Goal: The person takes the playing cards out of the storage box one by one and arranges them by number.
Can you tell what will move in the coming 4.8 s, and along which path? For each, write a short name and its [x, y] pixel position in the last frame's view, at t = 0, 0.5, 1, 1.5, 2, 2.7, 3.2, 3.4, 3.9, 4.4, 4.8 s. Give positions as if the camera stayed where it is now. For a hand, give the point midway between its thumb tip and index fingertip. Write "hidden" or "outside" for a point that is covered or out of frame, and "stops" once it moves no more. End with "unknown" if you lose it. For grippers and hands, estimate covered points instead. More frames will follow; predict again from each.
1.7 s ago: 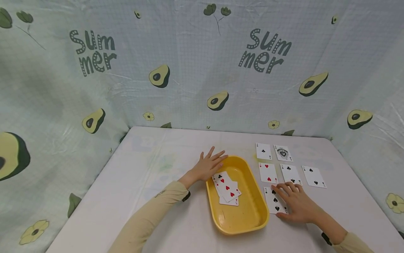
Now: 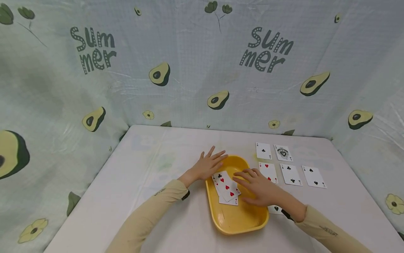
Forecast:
three of hearts playing card: [227, 187] [227, 187] [227, 187] [227, 188] [228, 188] [231, 188] [237, 187] [240, 186] [250, 188] [260, 195] [268, 199]
right hand: [233, 189] [226, 191] [224, 192] [222, 191] [222, 190] [227, 189] [231, 187] [234, 186] [245, 190] [256, 196] [263, 198]

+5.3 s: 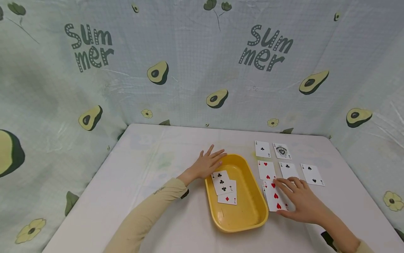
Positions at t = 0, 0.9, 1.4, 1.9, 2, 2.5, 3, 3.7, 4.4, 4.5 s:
three of hearts playing card: [276, 196] [294, 198] [297, 201] stops
right hand: [272, 196] [288, 198] [292, 201] [294, 202] [294, 202] [294, 202] [294, 201] [275, 186] [242, 184] [240, 185]

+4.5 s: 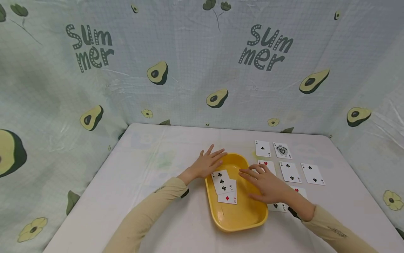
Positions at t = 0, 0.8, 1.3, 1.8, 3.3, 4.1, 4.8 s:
three of clubs playing card: [222, 182] [222, 182] [222, 182] [222, 182] [232, 185] [255, 184] [280, 189]
right hand: [240, 184] [224, 187] [219, 183] [218, 183] [228, 186] [251, 185] [275, 190]

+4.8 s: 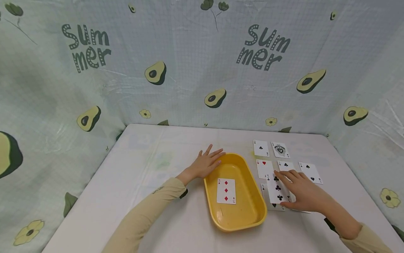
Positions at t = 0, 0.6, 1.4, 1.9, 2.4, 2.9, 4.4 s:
three of clubs playing card: [278, 188] [298, 193] [317, 197] [322, 200] stops
right hand: [274, 189] [295, 193] [314, 195] [318, 197] [318, 197] [318, 198] [275, 184]

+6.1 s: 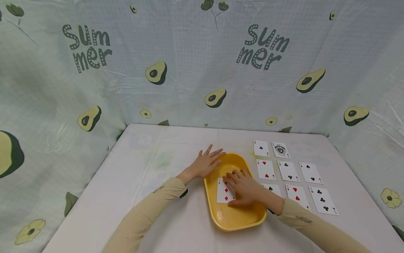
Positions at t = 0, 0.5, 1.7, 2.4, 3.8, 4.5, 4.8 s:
three of diamonds playing card: [227, 190] [227, 190] [234, 186] [247, 182] [308, 196] [331, 199] [339, 198]
right hand: [222, 191] [221, 192] [228, 187] [242, 182] [302, 195] [325, 197] [333, 196]

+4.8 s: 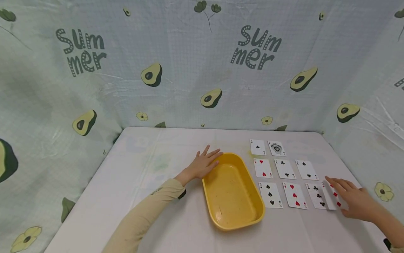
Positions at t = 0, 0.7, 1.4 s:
three of diamonds playing card: [335, 195] [344, 196] [343, 196]
right hand: [329, 193] [339, 192] [337, 192]

